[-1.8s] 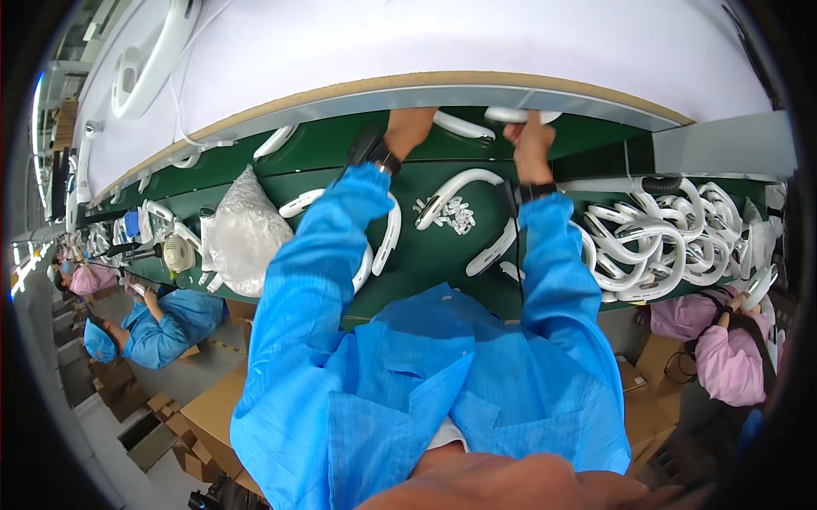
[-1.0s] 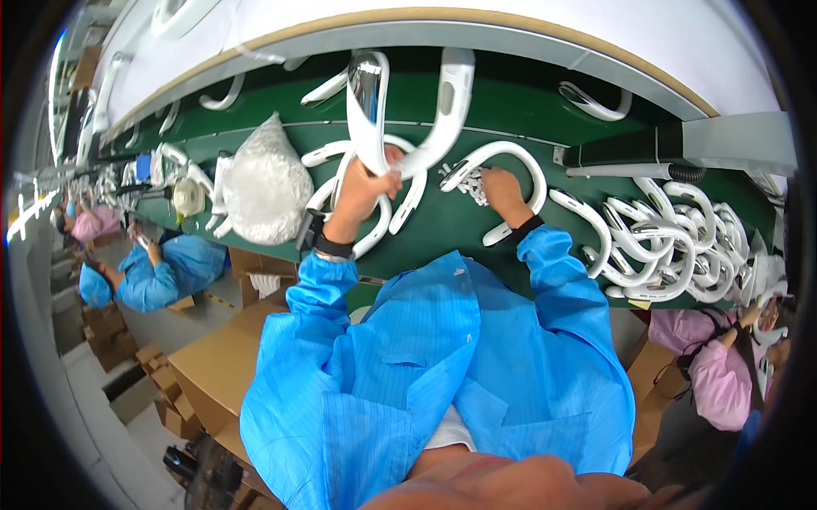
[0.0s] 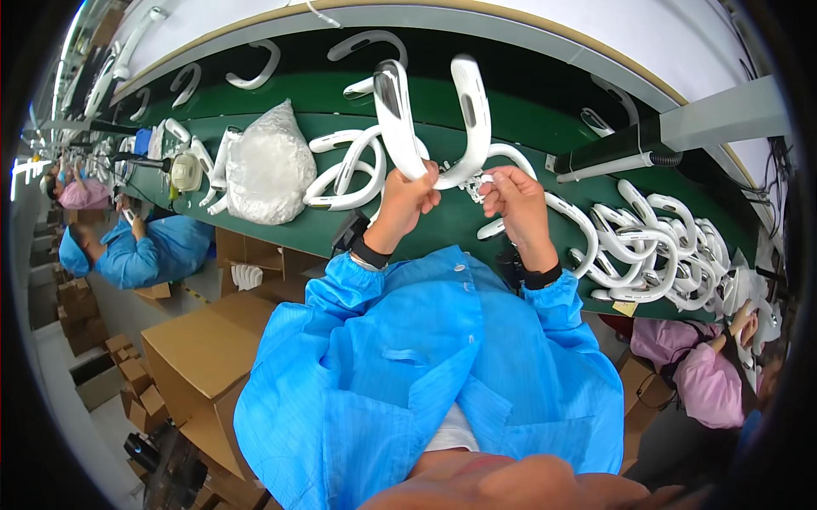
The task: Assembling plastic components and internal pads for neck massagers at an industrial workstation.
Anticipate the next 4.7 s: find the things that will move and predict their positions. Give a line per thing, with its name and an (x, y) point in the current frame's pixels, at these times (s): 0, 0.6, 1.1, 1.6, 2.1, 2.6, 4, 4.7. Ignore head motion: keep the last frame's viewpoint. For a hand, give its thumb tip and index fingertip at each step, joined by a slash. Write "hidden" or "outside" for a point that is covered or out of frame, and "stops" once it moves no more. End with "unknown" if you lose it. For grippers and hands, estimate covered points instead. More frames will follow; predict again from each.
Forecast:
white U-shaped neck massager: (434, 140) (476, 165) (481, 180) (491, 182) (565, 240) (532, 218) (534, 105) hidden
small white plastic insert: (486, 178) (479, 193) (446, 183) hidden hidden hidden hidden hidden
left hand: (434, 178)/(434, 173) (451, 232)/(445, 201) (444, 215)/(436, 189) (456, 226)/(450, 202) (477, 232)/(492, 189) (485, 235)/(489, 211) (472, 111)/(466, 94) (483, 108)/(473, 97)
right hand: (501, 176)/(488, 179) (490, 201)/(483, 193) (454, 199)/(453, 187) (462, 198)/(473, 189) (508, 216)/(542, 191) (498, 240)/(521, 203) (548, 112)/(555, 117) (560, 244)/(564, 240)

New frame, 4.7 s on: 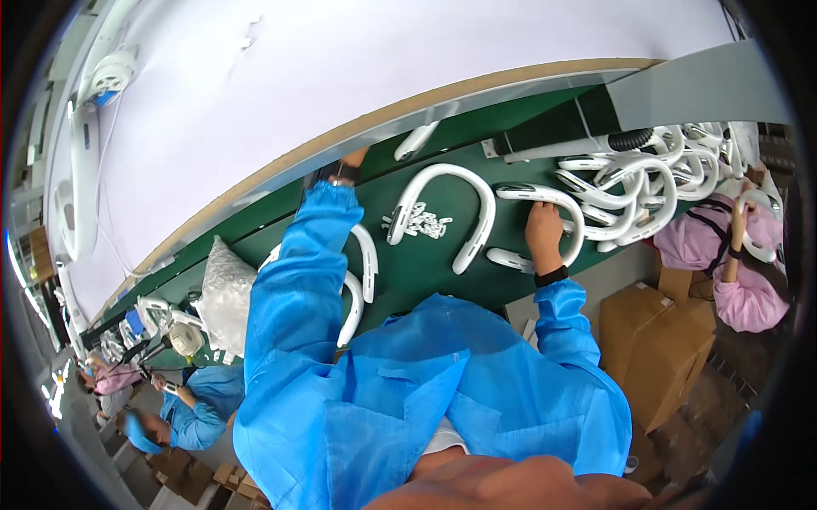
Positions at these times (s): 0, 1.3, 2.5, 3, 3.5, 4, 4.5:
white U-shaped neck massager: hidden (413, 197) (456, 240) (456, 272) (427, 309) (445, 317) (432, 348)
small white plastic insert: hidden (462, 154) (436, 270) hidden hidden hidden hidden
left hand: (384, 130)/(367, 125) (428, 283)/(435, 254) (438, 305)/(437, 269) (437, 312)/(434, 268) (438, 323)/(429, 274) (432, 316)/(434, 277) (434, 323)/(444, 288)
right hand: (539, 216)/(542, 208) (471, 158)/(461, 156) (453, 278)/(443, 247) (440, 308)/(432, 308) (441, 317)/(430, 320) (446, 306)/(440, 289) (451, 304)/(438, 274)

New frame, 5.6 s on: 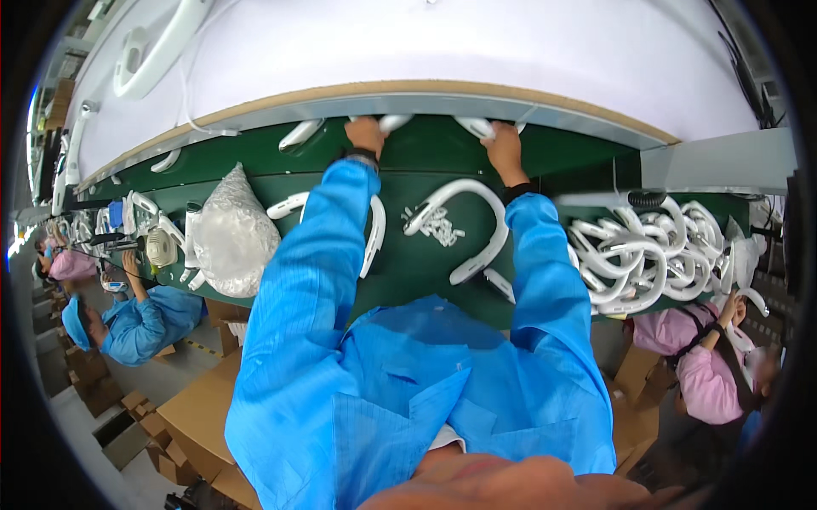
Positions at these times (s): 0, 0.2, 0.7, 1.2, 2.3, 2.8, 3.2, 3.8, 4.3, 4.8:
white U-shaped neck massager: (393, 122) (390, 133) (365, 214) stops
white U-shaped neck massager: (485, 127) (510, 144) (436, 226) (373, 230) (403, 272) (430, 262) (432, 317) (458, 311) (467, 321) (448, 255)
left hand: (386, 138)/(371, 122) (393, 112)/(378, 104) (403, 210)/(414, 212) (355, 217)/(372, 221) (411, 289)/(389, 270) (433, 279)/(408, 256) (441, 320)/(402, 310) (453, 327)/(417, 315) (446, 303)/(456, 273) (443, 248)/(449, 241)
right hand: (485, 140)/(492, 134) (502, 159)/(503, 151) (493, 218)/(474, 207) (461, 236)/(461, 229) (435, 261)/(428, 259) (441, 244)/(434, 240) (435, 282)/(434, 278) (453, 280)/(460, 259) (459, 292)/(462, 254) (449, 255)/(444, 232)

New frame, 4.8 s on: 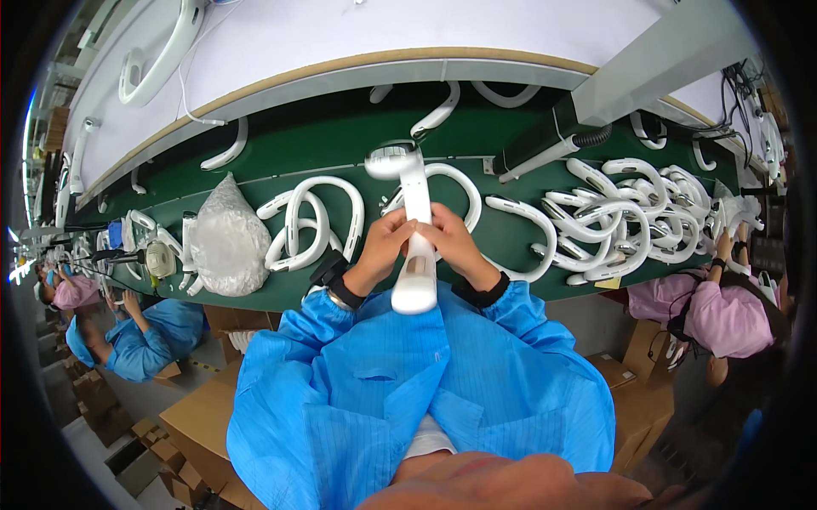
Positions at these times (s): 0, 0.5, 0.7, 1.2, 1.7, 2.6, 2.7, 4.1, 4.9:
white U-shaped neck massager: (411, 217) hidden hidden hidden hidden (463, 148) stops
white U-shaped neck massager: (429, 107) hidden hidden hidden hidden (353, 200) (350, 201) (404, 233) (419, 220)
left hand: (415, 224)/(422, 218) (448, 105)/(445, 96) (452, 107)/(449, 97) (373, 130)/(370, 117) (417, 120)/(414, 103) (370, 234)/(363, 221) (369, 236)/(361, 223) (391, 224)/(386, 186) (396, 223)/(391, 209)
right hand: (421, 229)/(416, 210) (492, 131)/(489, 131) (508, 137)/(503, 124) (505, 116)/(507, 112) (476, 116)/(484, 107) (417, 207)/(415, 194) (420, 211)/(419, 199) (415, 213)/(402, 214) (423, 232)/(417, 228)

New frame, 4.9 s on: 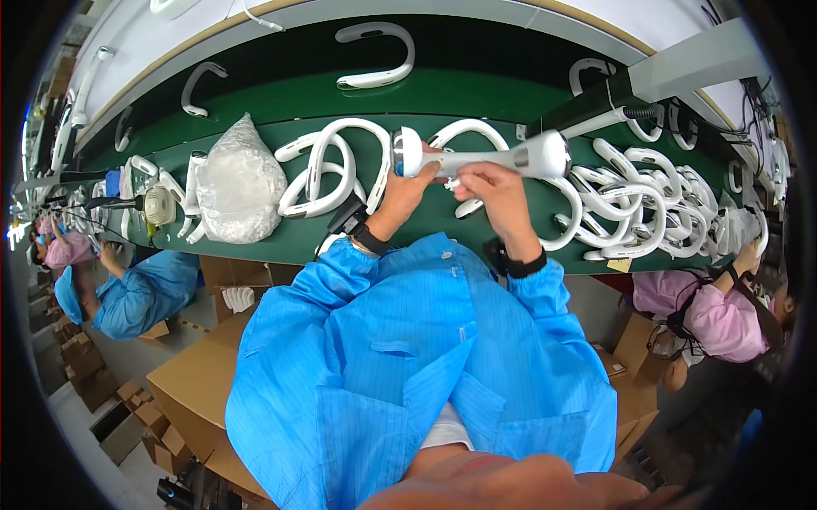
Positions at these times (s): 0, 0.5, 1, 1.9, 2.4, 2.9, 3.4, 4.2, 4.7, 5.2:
white U-shaped neck massager: (480, 158) (456, 160) (448, 165) (440, 174) (490, 186) (491, 171) (413, 74) (424, 39) stops
white U-shaped neck massager: (382, 55) (382, 55) (382, 55) (382, 55) (382, 55) (382, 55) (501, 76) (481, 98) (385, 141) (397, 144)
small white plastic insert: (452, 182) (444, 163) hidden hidden hidden hidden hidden hidden hidden hidden
left hand: (438, 168)/(433, 154) (439, 180)/(432, 157) (447, 196)/(436, 173) (471, 221)/(492, 200) (476, 204)/(487, 185) (469, 191)/(479, 180) (395, 90)/(391, 89) (435, 99)/(442, 106) (377, 183)/(361, 170) (409, 173)/(397, 162)
right hand: (468, 180)/(461, 176) (453, 160)/(445, 158) (449, 173)/(447, 161) (472, 203)/(482, 186) (488, 195)/(493, 179) (475, 201)/(477, 183) (502, 98)/(503, 80) (532, 105)/(506, 98) (460, 183)/(461, 178) (466, 173)/(460, 159)

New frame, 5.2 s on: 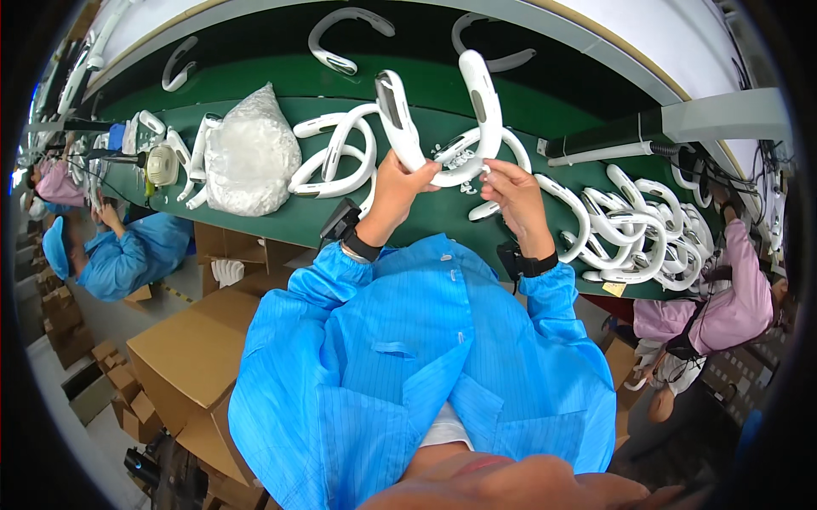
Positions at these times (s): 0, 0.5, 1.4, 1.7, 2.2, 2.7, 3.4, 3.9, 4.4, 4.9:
white U-shaped neck massager: (444, 138) (473, 123) (528, 175) (541, 187) (591, 213) (608, 220) (601, 236) (589, 242) (587, 245) (587, 250)
left hand: (437, 168)/(425, 155) (462, 176)/(447, 152) (483, 209)/(464, 200) (491, 214)/(475, 208) (505, 222)/(491, 216) (516, 202)/(525, 183) (532, 224)/(535, 185) (533, 224)/(536, 195) (527, 218)/(532, 197) (527, 224)/(536, 196)
right hand: (492, 178)/(487, 164) (478, 174)/(473, 163) (484, 186)/(483, 178) (494, 189)/(494, 183) (512, 194)/(510, 174) (531, 211)/(533, 192) (536, 226)/(555, 199) (540, 234)/(540, 213) (535, 227)/(538, 208) (543, 239)/(546, 219)

